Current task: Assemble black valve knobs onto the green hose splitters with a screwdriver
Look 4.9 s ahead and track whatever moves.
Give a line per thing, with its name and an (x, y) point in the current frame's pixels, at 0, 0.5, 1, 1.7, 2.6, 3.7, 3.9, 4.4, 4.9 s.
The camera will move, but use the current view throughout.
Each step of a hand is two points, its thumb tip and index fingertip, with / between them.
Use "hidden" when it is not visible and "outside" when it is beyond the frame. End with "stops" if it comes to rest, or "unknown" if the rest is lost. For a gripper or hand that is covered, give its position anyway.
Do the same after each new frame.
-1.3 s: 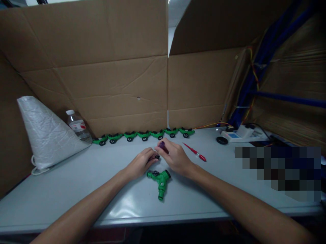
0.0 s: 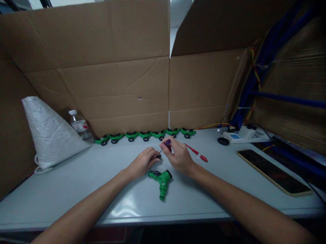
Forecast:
purple-handled screwdriver: (167, 144) (165, 145) (165, 144) (163, 145) (164, 144) (171, 136) (167, 142) (165, 145) (164, 145)
black valve knob: (158, 157) (158, 157) (158, 157) (158, 158) (158, 157) (153, 145) (154, 146) (157, 148) (156, 148)
left hand: (159, 160)/(159, 159) (159, 160)/(159, 160) (160, 161)/(160, 160) (160, 162)/(161, 159) (159, 161)/(161, 159) (154, 148)/(154, 145) (155, 148)/(156, 146) (157, 151)/(157, 148) (157, 151)/(157, 149)
right hand: (161, 147)/(162, 149) (159, 148)/(161, 150) (160, 146)/(162, 149) (160, 147)/(162, 150) (160, 146)/(161, 149) (167, 137)/(167, 142) (161, 145)/(162, 147) (160, 148)/(161, 151) (159, 149)/(160, 151)

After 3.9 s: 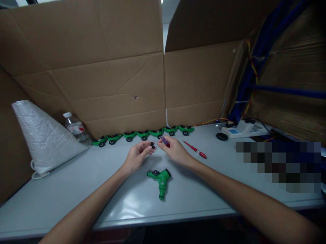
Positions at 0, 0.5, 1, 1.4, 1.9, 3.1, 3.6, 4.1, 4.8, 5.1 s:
purple-handled screwdriver: (165, 141) (163, 144) (162, 144) (169, 134) (162, 140) (165, 141) (159, 145) stops
black valve knob: (152, 145) (155, 147) (154, 147) (154, 149) (155, 152) (154, 154) (155, 158) (154, 160) stops
left hand: (153, 148)/(154, 145) (155, 150)/(155, 147) (155, 150)/(155, 148) (156, 154)/(156, 149) (157, 157)/(157, 153) (157, 157)/(156, 155) (157, 162)/(156, 161) (156, 162)/(154, 163) stops
right hand: (159, 144)/(160, 146) (158, 147)/(160, 150) (157, 148)/(158, 150) (165, 135)/(166, 142) (159, 143)/(159, 145) (161, 142)/(161, 143) (156, 149)/(157, 152) (155, 152)/(157, 154) stops

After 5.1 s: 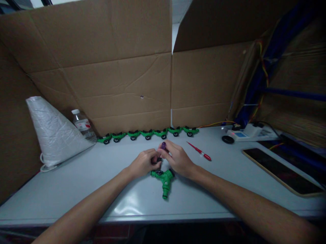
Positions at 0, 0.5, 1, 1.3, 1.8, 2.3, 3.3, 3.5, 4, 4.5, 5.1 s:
black valve knob: (159, 160) (159, 159) (158, 159) (158, 157) (160, 157) (159, 157) (158, 156) (158, 155) (159, 153) (157, 151) (157, 143)
left hand: (159, 162)/(158, 162) (159, 161)/(158, 161) (158, 161)/(158, 161) (159, 161)/(158, 161) (161, 160)/(158, 161) (161, 161)/(159, 160) (161, 159)/(158, 159) (161, 159)/(158, 158) (161, 158)/(158, 157) (159, 155)/(159, 152) (157, 147)/(158, 144)
right hand: (160, 151)/(160, 152) (160, 150)/(160, 152) (159, 150)/(160, 153) (160, 150)/(160, 152) (161, 149)/(161, 152) (161, 148)/(162, 151) (162, 147)/(162, 149) (162, 147)/(163, 150) (162, 147)/(163, 149) (164, 145)/(163, 147) (160, 147)/(160, 146)

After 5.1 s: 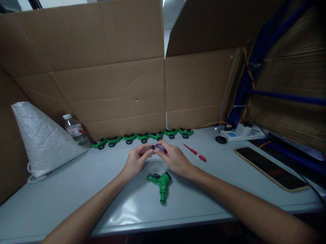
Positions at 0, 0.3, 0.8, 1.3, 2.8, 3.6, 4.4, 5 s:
purple-handled screwdriver: (160, 148) (161, 148) (164, 146) (170, 144) (170, 139) (163, 145) (159, 150) (162, 146)
black valve knob: (153, 147) (154, 148) (150, 148) (153, 155) stops
black valve knob: (156, 177) (156, 177) (156, 177) (156, 177) (156, 177) (159, 166) (156, 167) (161, 167)
green Y-shaped hose splitter: (162, 183) (162, 183) (162, 183) (162, 183) (169, 173) (169, 174) (169, 177) (168, 174)
left hand: (154, 151)/(154, 147) (156, 153)/(155, 150) (152, 151)/(151, 148) (153, 157)/(155, 154) (165, 173)/(165, 168) (166, 174)/(162, 172) (165, 174)/(162, 173) (166, 173)/(169, 171)
right hand: (156, 150)/(156, 150) (157, 150)/(160, 155) (164, 149)/(163, 149) (172, 148)/(173, 147) (165, 140)/(165, 148) (158, 149)/(159, 152) (152, 154)/(158, 160) (156, 147)/(155, 156)

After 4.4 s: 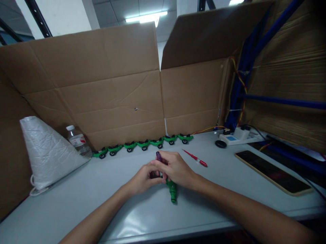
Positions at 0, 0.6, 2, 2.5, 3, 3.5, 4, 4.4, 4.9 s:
right hand: (153, 161)/(158, 167) (156, 155)/(156, 163) (159, 149)/(156, 159) (158, 154)/(158, 159) (155, 158)/(156, 159) (155, 155)/(157, 155) (154, 158)/(156, 158) (156, 154)/(155, 158) (155, 156)/(155, 156)

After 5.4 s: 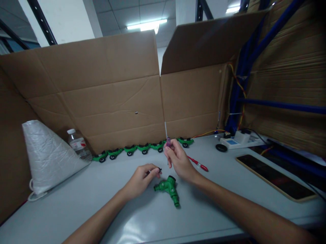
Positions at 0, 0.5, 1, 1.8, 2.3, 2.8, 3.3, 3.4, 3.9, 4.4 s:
purple-handled screwdriver: (169, 144) (165, 169) (167, 169) (165, 167) (167, 166) (172, 150) (165, 150) (165, 150) (162, 158) (161, 159)
left hand: (160, 169)/(161, 179) (155, 164)/(157, 177) (157, 168)/(158, 176) (158, 169)/(158, 166) (157, 169)/(159, 164) (161, 176)/(160, 172) (161, 177)/(161, 174) (161, 177)/(161, 174) (162, 177)/(161, 174) (162, 177)/(160, 177)
right hand: (166, 147)/(165, 149) (163, 169)/(157, 167) (162, 168)/(158, 166) (162, 166)/(162, 167) (162, 167)/(162, 168) (166, 149)/(166, 145) (162, 152)/(162, 157) (163, 152)/(162, 158) (158, 162)/(158, 160) (158, 163)/(158, 163)

